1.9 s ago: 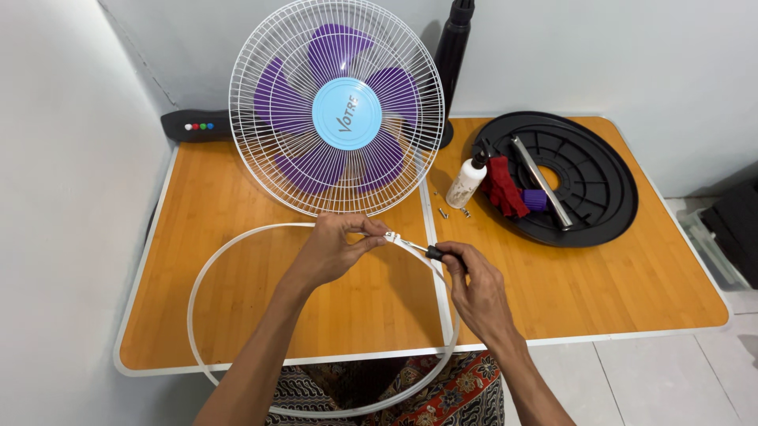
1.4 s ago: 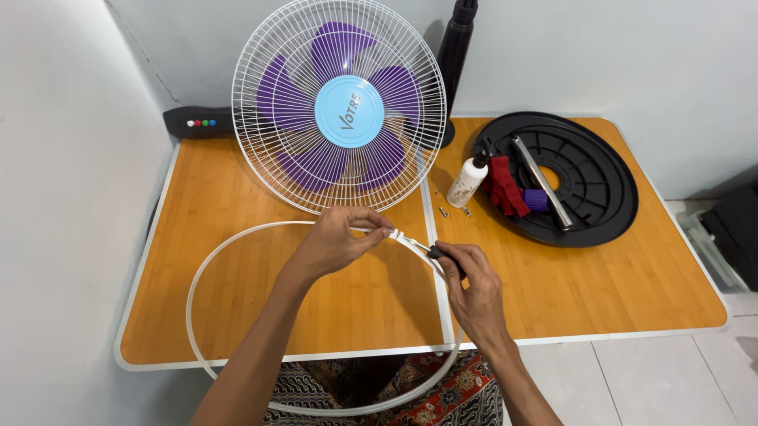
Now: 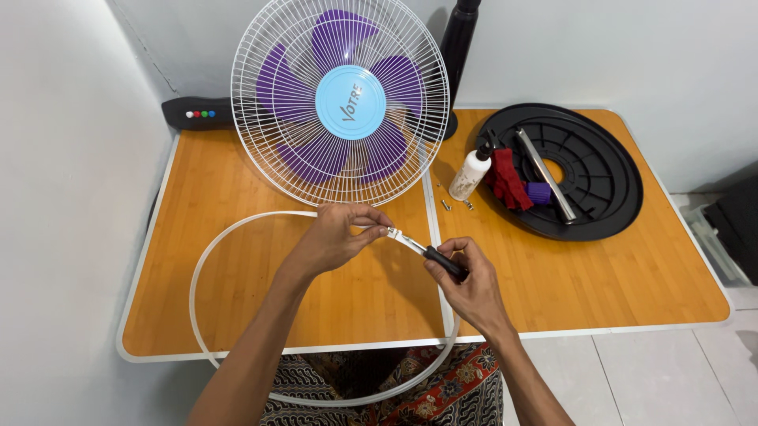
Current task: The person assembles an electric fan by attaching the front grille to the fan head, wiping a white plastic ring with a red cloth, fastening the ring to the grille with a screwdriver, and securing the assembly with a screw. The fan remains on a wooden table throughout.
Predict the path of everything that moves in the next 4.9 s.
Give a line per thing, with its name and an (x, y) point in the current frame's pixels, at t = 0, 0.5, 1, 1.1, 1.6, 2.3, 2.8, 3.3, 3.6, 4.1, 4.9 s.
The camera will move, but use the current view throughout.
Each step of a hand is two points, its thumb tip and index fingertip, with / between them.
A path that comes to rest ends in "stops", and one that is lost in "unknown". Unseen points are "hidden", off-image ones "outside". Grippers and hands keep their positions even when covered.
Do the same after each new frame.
black-handled screwdriver: (432, 252) (432, 252) (429, 252) (429, 253) (427, 253) (427, 252) (427, 252) (426, 252) (450, 241) (478, 253) (480, 254)
left hand: (386, 232)/(388, 226) (386, 233)/(387, 228) (385, 231)/(387, 226) (385, 231)/(387, 227) (383, 232)/(386, 227) (384, 232)/(386, 227) (382, 231)/(385, 226) (383, 231)/(385, 227) (381, 226)/(383, 222) (386, 221)/(387, 216) (385, 215)/(390, 204)
right hand: (433, 263)/(439, 254) (435, 256)/(431, 255) (429, 259)/(432, 254) (430, 256)/(432, 255) (428, 257)/(429, 255) (428, 259)/(431, 251) (432, 253)/(427, 249) (429, 252)/(424, 251) (450, 246)/(450, 237) (472, 250)/(476, 239) (413, 221)/(412, 207)

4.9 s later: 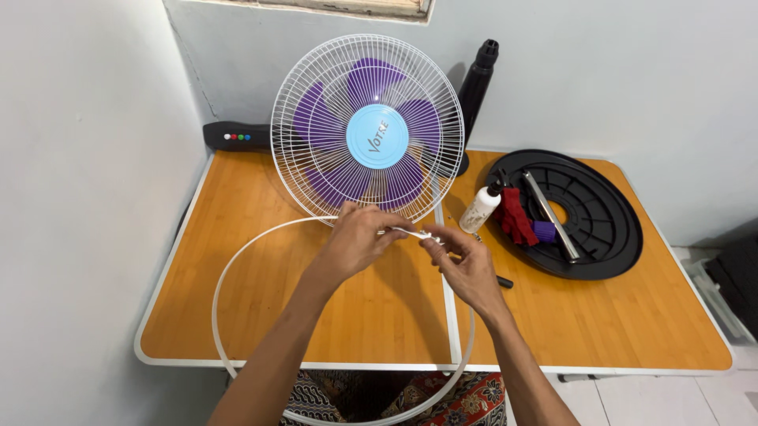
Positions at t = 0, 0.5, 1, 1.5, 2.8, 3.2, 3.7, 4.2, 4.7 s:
white plastic ring: (343, 321) (380, 309) (360, 211) (369, 121) (370, 133) (363, 173) (359, 211) stops
fan head with white grille and purple blades: (377, 136) (377, 136) (377, 136) (377, 136) (377, 147) (376, 172) (372, 194) (369, 215) (366, 219)
left hand: (404, 237)/(409, 228) (271, 299)/(269, 282) (242, 168)/(254, 163) (275, 67)/(267, 60) (272, 87)/(288, 93) (263, 107)/(285, 129) (254, 131)/(274, 157) (247, 153)/(272, 167) (240, 159)/(251, 147)
right hand: (428, 245)/(428, 233) (502, 225)/(492, 220) (485, 176)/(479, 173) (476, 113)/(476, 114) (473, 129)/(467, 135) (480, 162)/(474, 169) (485, 186)/(479, 196) (485, 199)/(479, 204) (484, 202)/(478, 206)

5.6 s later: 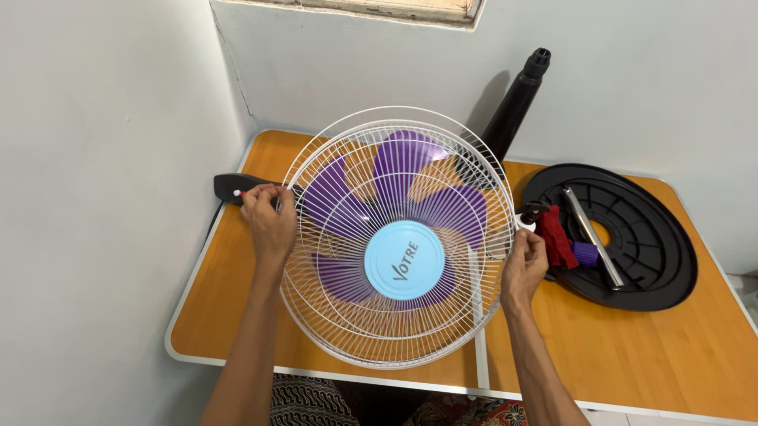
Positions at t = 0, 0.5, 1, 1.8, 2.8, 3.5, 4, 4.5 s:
white plastic ring: (397, 237) (399, 221) (401, 228) (397, 229) (401, 230) (400, 227) (400, 223) (401, 212)
fan head with white grille and purple blades: (404, 259) (404, 259) (404, 259) (404, 259) (409, 244) (403, 246) (405, 245) (406, 240)
left hand: (288, 191)/(287, 196) (289, 167)/(289, 166) (290, 169)/(292, 170) (291, 167)/(293, 166) (301, 160)/(301, 148) (276, 242)/(278, 226) (307, 304)/(307, 285) (324, 319)/(316, 295)
right hand: (522, 232)/(516, 234) (533, 220)/(528, 217) (530, 219)/(526, 215) (517, 226)/(510, 224) (512, 227)/(513, 223) stops

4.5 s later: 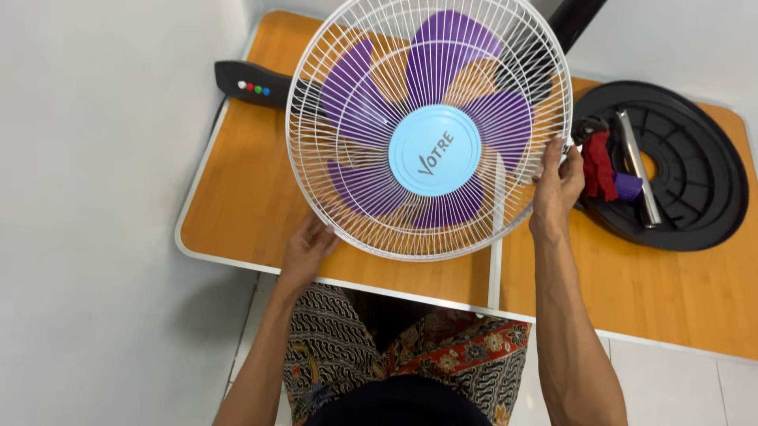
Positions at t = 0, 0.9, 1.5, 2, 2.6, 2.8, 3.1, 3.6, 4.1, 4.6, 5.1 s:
white plastic ring: (429, 118) (421, 119) (418, 115) (418, 115) (426, 131) stops
left hand: (333, 229)/(325, 204) (391, 261)/(392, 260) (274, 183)/(282, 194) (284, 58)/(289, 44) (330, 57)/(297, 28) (410, 123)/(356, 30) (431, 239)/(435, 160) (426, 211)/(386, 132) (363, 195)/(301, 150) (390, 241)/(320, 182) (578, 136)/(580, 130)
right hand: (557, 142)/(561, 142) (550, 143)/(557, 143) (553, 140)/(552, 140) (565, 142)/(552, 136) (545, 146)/(561, 139) (547, 146)/(561, 140) (546, 146)/(562, 140) (527, 170)/(573, 149) (496, 208)/(561, 170) stops

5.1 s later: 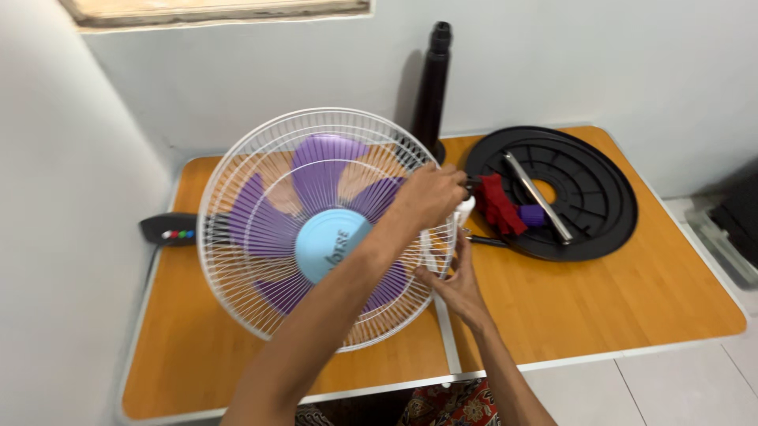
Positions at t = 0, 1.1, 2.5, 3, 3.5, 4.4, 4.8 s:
white plastic ring: (329, 230) (328, 218) stops
black-handled screwdriver: (483, 240) (487, 235) (461, 236) stops
left hand: (453, 198)/(453, 193) (456, 191)/(449, 192) (452, 189)/(446, 194) (448, 192)/(446, 194) (448, 190)/(445, 195) (455, 178)/(453, 176) (453, 182)/(449, 186)
right hand: (417, 272)/(458, 227) (481, 248)/(473, 232) (459, 237)/(463, 233) (463, 235)/(456, 238) stops

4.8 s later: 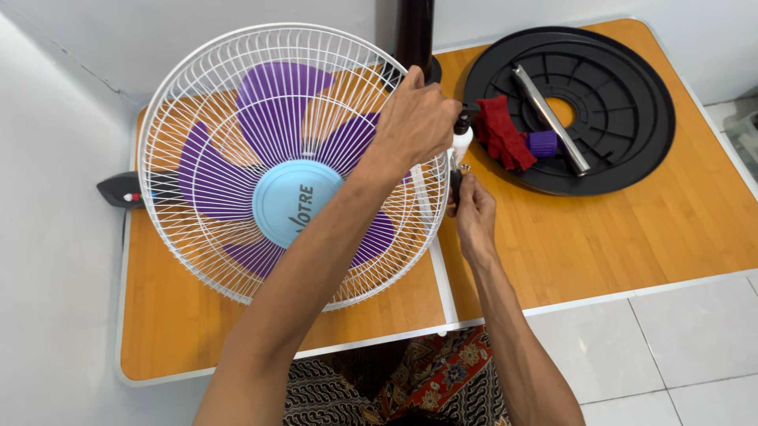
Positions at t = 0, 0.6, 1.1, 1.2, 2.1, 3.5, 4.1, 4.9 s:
left hand: (444, 115)/(440, 121) (442, 116)/(436, 124) (443, 115)/(439, 119) (442, 114)/(438, 122) (443, 107)/(446, 99) stops

